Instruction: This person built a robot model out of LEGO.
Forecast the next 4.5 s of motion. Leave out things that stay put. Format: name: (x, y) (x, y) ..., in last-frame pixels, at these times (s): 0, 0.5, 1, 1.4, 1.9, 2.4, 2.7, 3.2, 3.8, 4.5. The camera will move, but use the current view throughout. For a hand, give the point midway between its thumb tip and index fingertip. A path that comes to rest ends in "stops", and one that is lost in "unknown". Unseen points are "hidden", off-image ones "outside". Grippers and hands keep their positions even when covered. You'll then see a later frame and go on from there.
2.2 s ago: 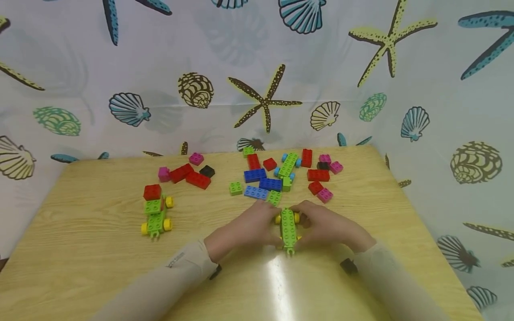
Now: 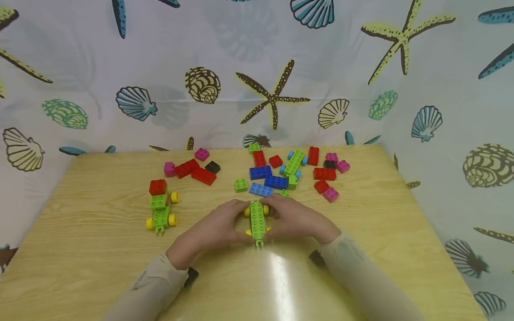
small pink square brick: (331, 194) (331, 194) (331, 194) (329, 193) (329, 192) (323, 188) (301, 191) (262, 206) (258, 210) (257, 212)
right hand: (246, 212) (268, 194) (312, 183) (309, 190) (309, 191) (301, 186) (282, 188) (247, 202) (243, 205) (243, 208)

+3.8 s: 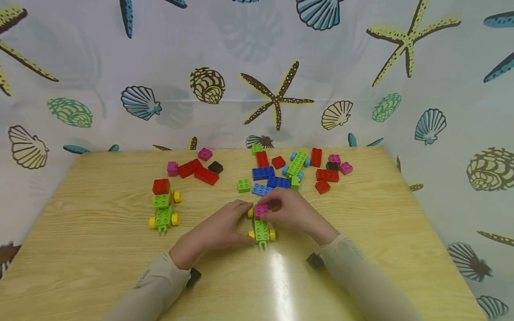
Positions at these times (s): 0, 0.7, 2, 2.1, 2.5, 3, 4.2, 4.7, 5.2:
flat green rectangular plate: (282, 200) (282, 200) (282, 200) (282, 200) (282, 200) (282, 200) (287, 211) stops
right hand: (246, 206) (245, 208) (247, 206) (247, 205) (258, 194) (259, 185) (270, 199) (268, 203) (269, 204)

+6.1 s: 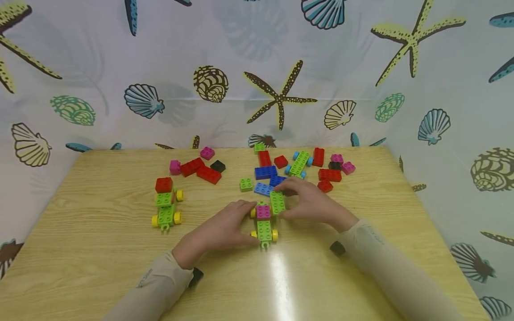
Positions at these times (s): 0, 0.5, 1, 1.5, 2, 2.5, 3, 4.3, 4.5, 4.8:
flat green rectangular plate: (278, 202) (267, 208) stops
right hand: (260, 199) (251, 204) (247, 206) (247, 206) (248, 206) (247, 205) (247, 204) (259, 196) (275, 187) (295, 178)

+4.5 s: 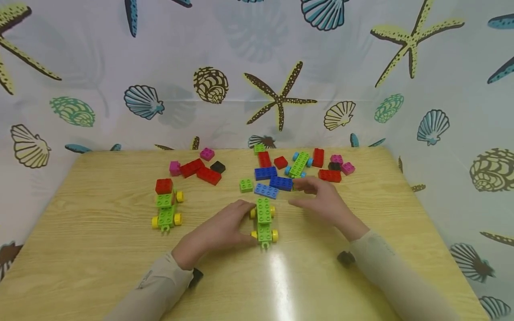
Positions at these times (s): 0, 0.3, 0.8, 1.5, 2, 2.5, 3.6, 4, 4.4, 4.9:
small red square brick: (325, 187) (325, 187) (324, 185) (323, 186) (310, 183) (283, 187) (264, 200) stops
right hand: (275, 188) (295, 179) (304, 183) (304, 185) (290, 182) (267, 185) (251, 196) stops

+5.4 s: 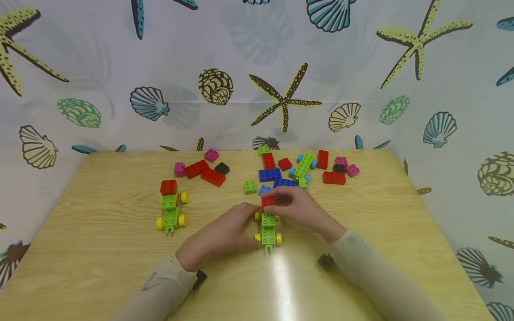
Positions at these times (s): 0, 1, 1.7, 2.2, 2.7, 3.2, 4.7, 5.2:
green LEGO car base with yellow wheels: (268, 233) (265, 234) (219, 218) (215, 213) (214, 214) (214, 213) (222, 210) (222, 210)
flat green rectangular plate: (268, 218) (265, 217) (221, 199) (214, 195) stops
small red square brick: (267, 203) (264, 203) (220, 187) (213, 182) stops
left hand: (249, 218) (245, 218) (207, 206) (201, 201) (202, 201) (202, 201) (248, 189) (251, 188)
right hand: (250, 198) (251, 212) (213, 203) (206, 199) (204, 197) (202, 197) (260, 186) (263, 188)

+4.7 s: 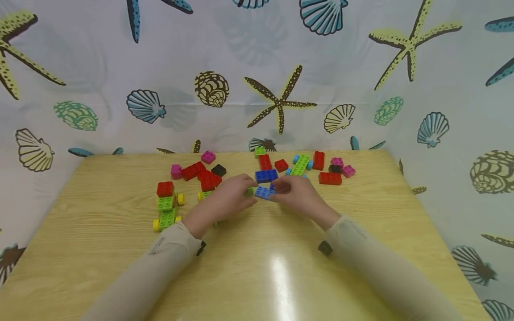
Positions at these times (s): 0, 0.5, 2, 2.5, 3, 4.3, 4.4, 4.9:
flat light blue rectangular plate: (264, 193) (267, 194) (271, 240) stops
left hand: (245, 191) (248, 189) (248, 234) stops
right hand: (256, 187) (260, 189) (262, 231) (265, 231) (264, 230) (309, 176) (309, 175) (305, 179)

